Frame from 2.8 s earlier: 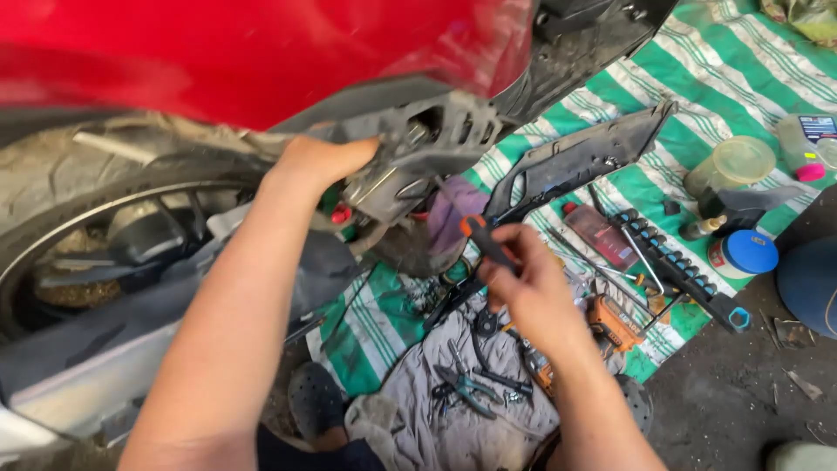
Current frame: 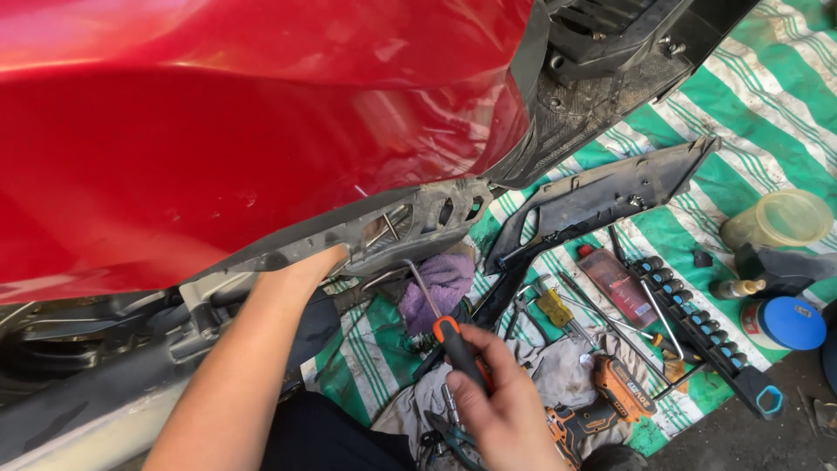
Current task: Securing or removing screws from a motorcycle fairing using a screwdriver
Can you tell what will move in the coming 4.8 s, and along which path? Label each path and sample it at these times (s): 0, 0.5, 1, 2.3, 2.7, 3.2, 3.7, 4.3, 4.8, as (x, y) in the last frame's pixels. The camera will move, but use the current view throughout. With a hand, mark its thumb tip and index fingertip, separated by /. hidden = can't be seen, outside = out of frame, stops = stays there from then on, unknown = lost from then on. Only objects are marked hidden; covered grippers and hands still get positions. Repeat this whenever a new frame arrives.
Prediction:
orange and black screwdriver: (446, 328) (464, 327) (462, 316) (457, 316) (453, 322) (430, 322) (451, 341) (544, 416) (490, 375)
right hand: (457, 382)/(458, 332) (476, 371)/(476, 336) (481, 365)/(490, 341) (476, 368)/(487, 346) (471, 379)/(478, 351) (449, 368)/(452, 337) (470, 388)/(470, 357) (577, 449)/(567, 418) (514, 408)/(510, 388)

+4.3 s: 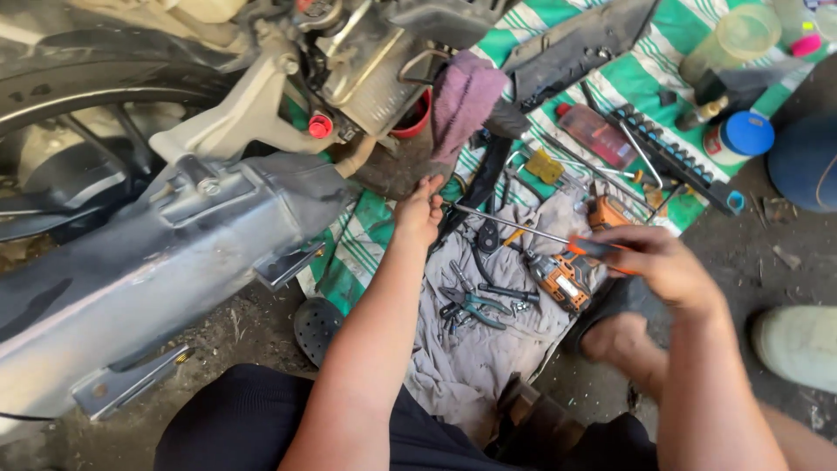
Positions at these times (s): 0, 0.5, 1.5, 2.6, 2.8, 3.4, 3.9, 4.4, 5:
orange and black screwdriver: (573, 243) (510, 230) (509, 230) (497, 219) (486, 207) (485, 200) stops
left hand: (424, 179)/(430, 176) (411, 160)/(421, 156) (421, 153)/(428, 150) (413, 144)/(415, 140) (410, 135)/(411, 129) (410, 127)/(411, 127) (412, 128)/(414, 129) (398, 137)/(414, 130) (390, 131)/(411, 131)
right hand: (611, 258)/(594, 239) (539, 253)/(531, 237) (538, 248)/(527, 236) (516, 236)/(509, 225) (505, 225)/(499, 213) (504, 217)/(498, 206) stops

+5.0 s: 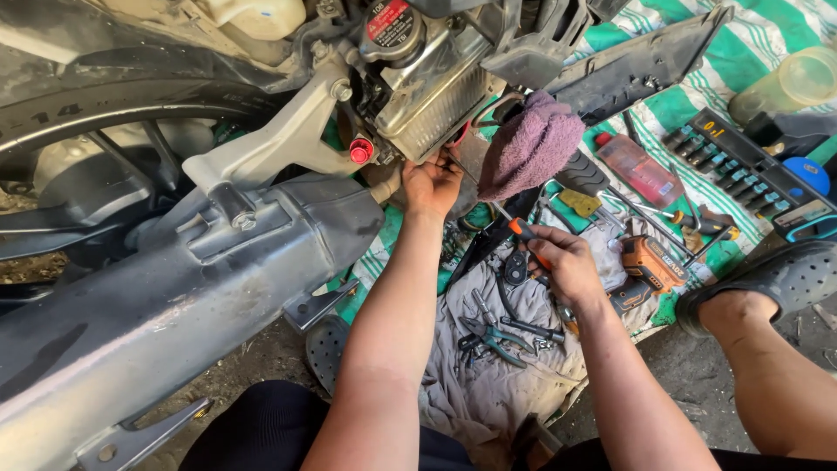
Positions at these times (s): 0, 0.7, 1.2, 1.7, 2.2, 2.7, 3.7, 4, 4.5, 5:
left hand: (410, 144)/(434, 147) (403, 143)/(433, 143) (398, 144)/(424, 149) (401, 144)/(426, 158) (397, 144)/(424, 147) (436, 137)/(437, 147) (435, 139)/(439, 138) (438, 145)/(447, 140) (527, 213)/(524, 202) (529, 206)/(523, 204)
right hand: (531, 244)/(526, 231) (534, 239)/(531, 226) (530, 241)/(528, 229) (538, 240)/(536, 227) (524, 252)/(526, 231) (531, 223)/(532, 215) (524, 223)/(525, 218) (524, 218)/(524, 218) (560, 215)/(550, 213) (558, 220)/(532, 234)

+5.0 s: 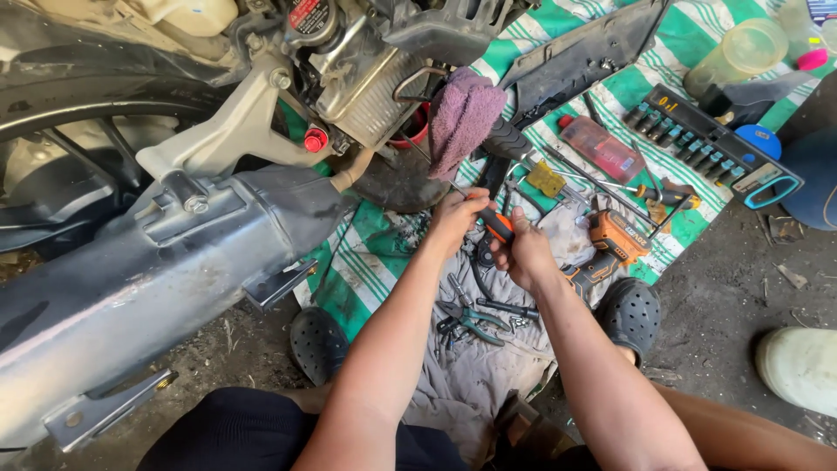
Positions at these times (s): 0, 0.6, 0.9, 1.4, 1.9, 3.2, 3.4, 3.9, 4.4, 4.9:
orange and black screwdriver: (477, 205) (483, 207) (478, 203) (467, 210) (467, 209) (474, 188) (478, 182) (478, 187) stops
left hand: (491, 192)/(488, 192) (494, 193)/(481, 202) (490, 201)/(480, 201) (480, 207)/(470, 208) (482, 210)/(472, 202) (494, 171)/(485, 174) (488, 169)/(482, 163) (487, 167)/(479, 170) (487, 170)/(478, 176) (490, 177)/(478, 186)
right hand: (522, 205)/(500, 221) (505, 212)/(506, 214) (525, 209)/(503, 224) (504, 214)/(491, 225) (503, 217)/(493, 229) (490, 209)/(504, 201) (492, 195)/(500, 190) (505, 187)/(508, 193) (497, 206)/(514, 194) (493, 213)/(511, 208)

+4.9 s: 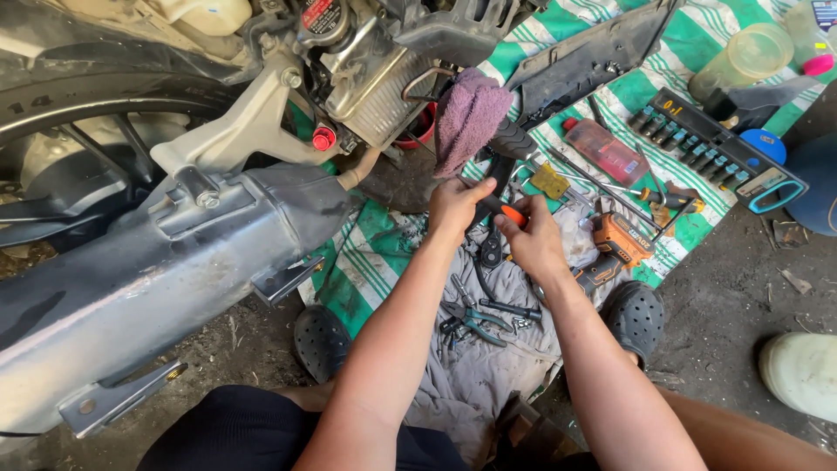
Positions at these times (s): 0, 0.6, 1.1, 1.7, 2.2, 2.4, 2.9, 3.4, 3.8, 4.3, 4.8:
orange and black screwdriver: (480, 195) (480, 203) (480, 207) (480, 205) (484, 206) (485, 206) (475, 206) (484, 209) (474, 212) stops
left hand: (495, 181)/(483, 189) (492, 195)/(486, 192) (498, 198)/(483, 195) (492, 195)/(481, 203) (497, 195)/(482, 205) (496, 195)/(484, 198) (487, 194)/(482, 203) (494, 191)/(480, 205) (488, 196)/(482, 204) (492, 195)/(477, 209) (481, 193)/(477, 195)
right hand: (497, 217)/(516, 211) (515, 207)/(501, 220) (515, 207)/(502, 220) (496, 218)/(502, 222) (502, 220)/(505, 223) (522, 204)/(508, 222) (511, 208)/(502, 226) (505, 211)/(506, 218) (499, 218)/(498, 222) (495, 216)/(505, 219) (488, 223)/(504, 218)

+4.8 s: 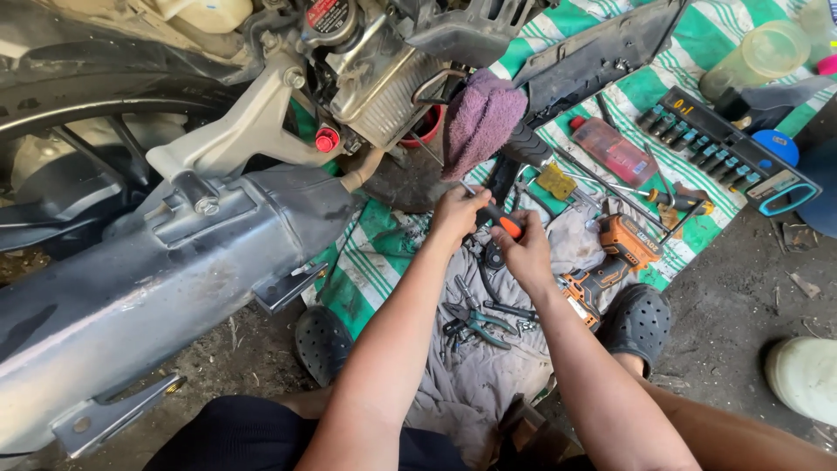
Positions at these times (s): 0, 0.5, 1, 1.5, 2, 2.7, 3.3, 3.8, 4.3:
orange and black screwdriver: (481, 203) (488, 203) (490, 203) (491, 201) (493, 202) (504, 192) (491, 195) (451, 212) (433, 218)
left hand: (487, 191)/(482, 192) (442, 215)/(448, 202) (451, 194)/(455, 195) (446, 197)/(450, 199) (455, 215)/(464, 203) (446, 201)/(452, 202) (448, 195)/(450, 199) (439, 187)/(443, 189) (439, 208)/(432, 200)
right hand: (494, 221)/(510, 215) (501, 227)/(504, 213) (512, 210)/(503, 228) (521, 204)/(510, 221) (528, 199)/(514, 222) (513, 209)/(525, 207) (498, 213)/(508, 204) (463, 233)/(474, 220) (447, 234)/(450, 225)

